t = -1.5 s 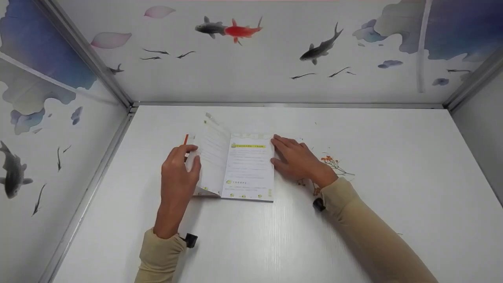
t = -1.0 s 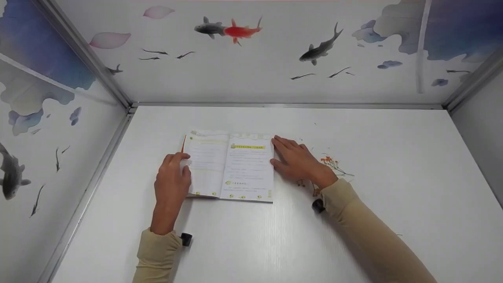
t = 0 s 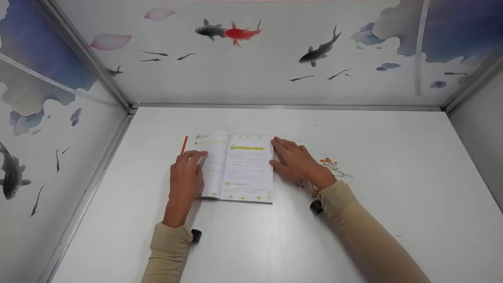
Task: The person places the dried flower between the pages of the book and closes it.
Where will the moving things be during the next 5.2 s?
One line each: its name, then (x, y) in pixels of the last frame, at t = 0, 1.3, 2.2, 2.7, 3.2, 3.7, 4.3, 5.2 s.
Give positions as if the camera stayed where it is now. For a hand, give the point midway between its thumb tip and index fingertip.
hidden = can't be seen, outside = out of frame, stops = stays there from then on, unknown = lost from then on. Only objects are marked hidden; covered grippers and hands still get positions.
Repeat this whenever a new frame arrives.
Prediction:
dried orange flower sprig: (307, 186) (307, 186) (311, 184) (295, 182) (289, 175) (287, 164) (263, 161) (248, 163)
left hand: (207, 161) (236, 162) (236, 161) (236, 161) (236, 162) (236, 162) (236, 162) (239, 166)
right hand: (275, 151) (282, 148) (309, 169) (309, 172) (311, 170) (309, 166) (287, 162) (270, 163)

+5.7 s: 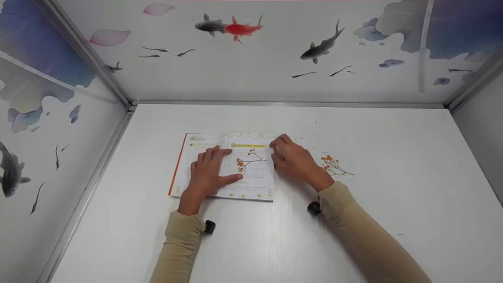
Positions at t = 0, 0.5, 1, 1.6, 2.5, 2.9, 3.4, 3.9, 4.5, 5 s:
dried orange flower sprig: (248, 160) (248, 160) (248, 160) (248, 160) (248, 160) (248, 160) (248, 158) (248, 149) (234, 142) hidden
left hand: (240, 164) (240, 163) (247, 163) (273, 185) (275, 177) (274, 180) (277, 180) (262, 167) (245, 159) (210, 154)

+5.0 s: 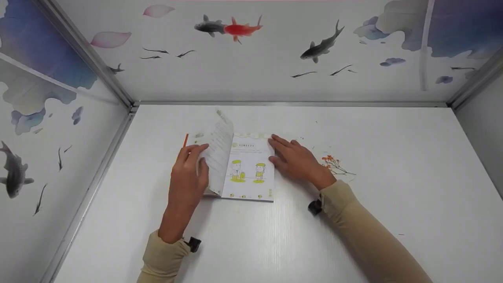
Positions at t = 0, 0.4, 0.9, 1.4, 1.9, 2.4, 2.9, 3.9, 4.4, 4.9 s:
left hand: (210, 154) (192, 161) (195, 169) (202, 163) (231, 157) (235, 159) stops
right hand: (273, 150) (273, 150) (273, 150) (273, 150) (273, 150) (274, 150) (276, 151) (334, 164) (349, 174) (353, 175)

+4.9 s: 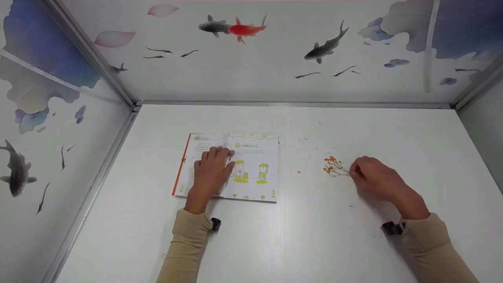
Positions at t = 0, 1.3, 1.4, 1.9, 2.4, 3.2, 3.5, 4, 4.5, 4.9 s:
dried orange flower sprig: (336, 167) (295, 160) (289, 159) (265, 158) (248, 154) stops
left hand: (238, 158) (238, 158) (238, 158) (238, 158) (238, 159) (238, 158) (238, 158) (238, 158) (225, 156) (204, 165)
right hand: (356, 176) (314, 168) (309, 168) (285, 166) (268, 163) (271, 154) (276, 148) stops

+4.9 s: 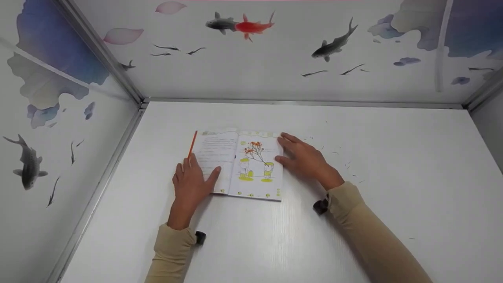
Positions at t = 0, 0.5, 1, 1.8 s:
book with orange cover: (233, 164) (238, 163) (239, 159) (255, 160)
left hand: (210, 162) (213, 158) (218, 154) (284, 178)

